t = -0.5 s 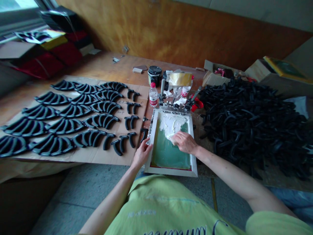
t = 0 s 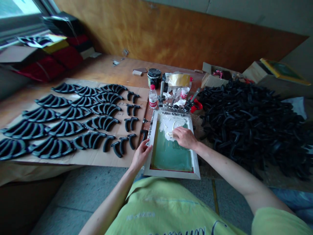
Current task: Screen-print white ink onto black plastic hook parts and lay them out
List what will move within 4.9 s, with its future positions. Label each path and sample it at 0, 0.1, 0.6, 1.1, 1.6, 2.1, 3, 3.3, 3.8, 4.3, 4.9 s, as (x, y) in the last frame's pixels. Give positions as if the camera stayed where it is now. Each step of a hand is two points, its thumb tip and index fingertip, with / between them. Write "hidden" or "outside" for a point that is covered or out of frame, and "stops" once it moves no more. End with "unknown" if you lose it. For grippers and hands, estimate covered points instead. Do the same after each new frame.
screen-printing frame with green mesh: (172, 144) (174, 145) (193, 119) stops
small ink squeegee: (172, 134) (172, 122) hidden hidden hidden hidden hidden hidden hidden hidden hidden
black plastic hook part: hidden hidden (175, 133) (175, 131) (169, 141) (171, 141) (169, 135) (155, 137) (127, 137) (104, 120) (106, 104)
left hand: (152, 145)/(150, 140) (152, 144)/(150, 138) (146, 111)/(152, 110) (166, 139)/(168, 140) (167, 144)/(163, 150) (168, 145)/(165, 150) (166, 139)/(166, 140) (157, 140)/(156, 143) (135, 140)/(137, 143) (116, 126)/(118, 129) (118, 111)/(118, 112)
right hand: (173, 135)/(172, 133) (172, 126)/(171, 120) (196, 121)/(195, 120) (178, 137)/(178, 136) (162, 158)/(165, 153) (161, 159)/(165, 154) (164, 154)/(163, 145) (160, 155)/(157, 147) (146, 154)/(142, 148) (131, 135)/(128, 133) (132, 111)/(131, 109)

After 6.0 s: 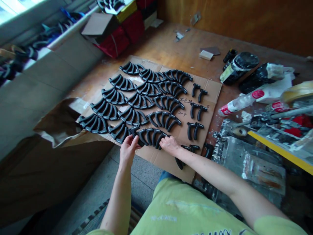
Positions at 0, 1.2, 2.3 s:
left hand: (139, 137)/(137, 135) (183, 133)/(179, 130) (184, 137)/(183, 136)
right hand: (163, 144)/(163, 146) (190, 135)/(192, 131) (197, 116)/(199, 114)

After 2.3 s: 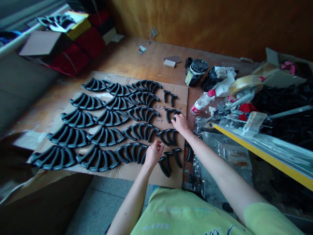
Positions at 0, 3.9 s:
left hand: (164, 144)/(162, 144) (214, 187)/(209, 184)
right hand: (172, 120)/(174, 118) (294, 167)/(291, 167)

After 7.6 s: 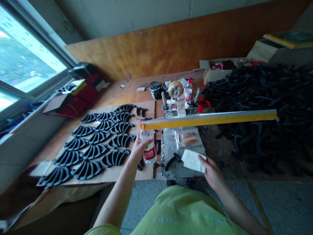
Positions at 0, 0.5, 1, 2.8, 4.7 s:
clear bottle with red cap: (148, 145) (152, 125) (155, 110) stops
white tissue: (194, 161) (201, 164) (180, 154) (186, 169) hidden
right hand: (199, 156)/(194, 154) (203, 162)/(202, 161) (186, 161)/(177, 154) (185, 167)/(187, 164) (193, 89)/(192, 85)

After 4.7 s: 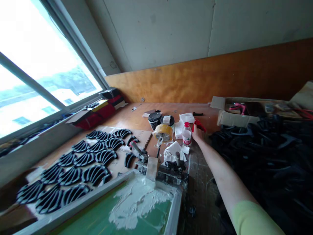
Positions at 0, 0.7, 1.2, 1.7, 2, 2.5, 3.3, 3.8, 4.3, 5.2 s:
black plastic hook part: hidden outside outside (69, 215) (85, 193) (93, 189) (99, 187) stops
pair of black plastic hook parts: hidden hidden hidden (126, 158) (126, 158) (125, 157) (137, 142) (132, 143) (134, 140) (124, 137)
black plastic hook part: (109, 186) (109, 186) (109, 186) (112, 179) (117, 177) (117, 182) stops

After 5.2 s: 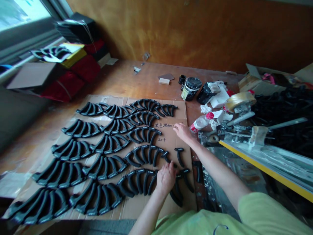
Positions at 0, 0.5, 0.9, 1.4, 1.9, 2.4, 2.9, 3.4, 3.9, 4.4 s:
black plastic hook part: (175, 166) (175, 166) (175, 165) (175, 165) (175, 166) (174, 165) (174, 166) (175, 169) (176, 176) (172, 193)
black plastic hook part: (179, 156) (178, 128) (178, 110) (180, 108) stops
black plastic hook part: (186, 180) (186, 180) (186, 180) (186, 180) (186, 180) (186, 180) (186, 180) (182, 158) (177, 161) (177, 161)
left hand: (173, 170)/(172, 162) (173, 171)/(172, 162) (172, 170)/(172, 162) (172, 170)/(172, 162) (171, 170)/(172, 162) (171, 168)/(172, 162) (174, 169)/(173, 165) (176, 171)/(175, 167) (178, 180)/(177, 173) (176, 205)/(176, 199)
right hand: (174, 129)/(174, 129) (179, 134)/(179, 131) (179, 114)/(179, 111) (162, 116)/(166, 110) (166, 115)/(169, 111) (165, 114)/(166, 108) (184, 155)/(185, 156) (184, 168)/(184, 161) (199, 173)/(195, 171) (199, 174)/(197, 170)

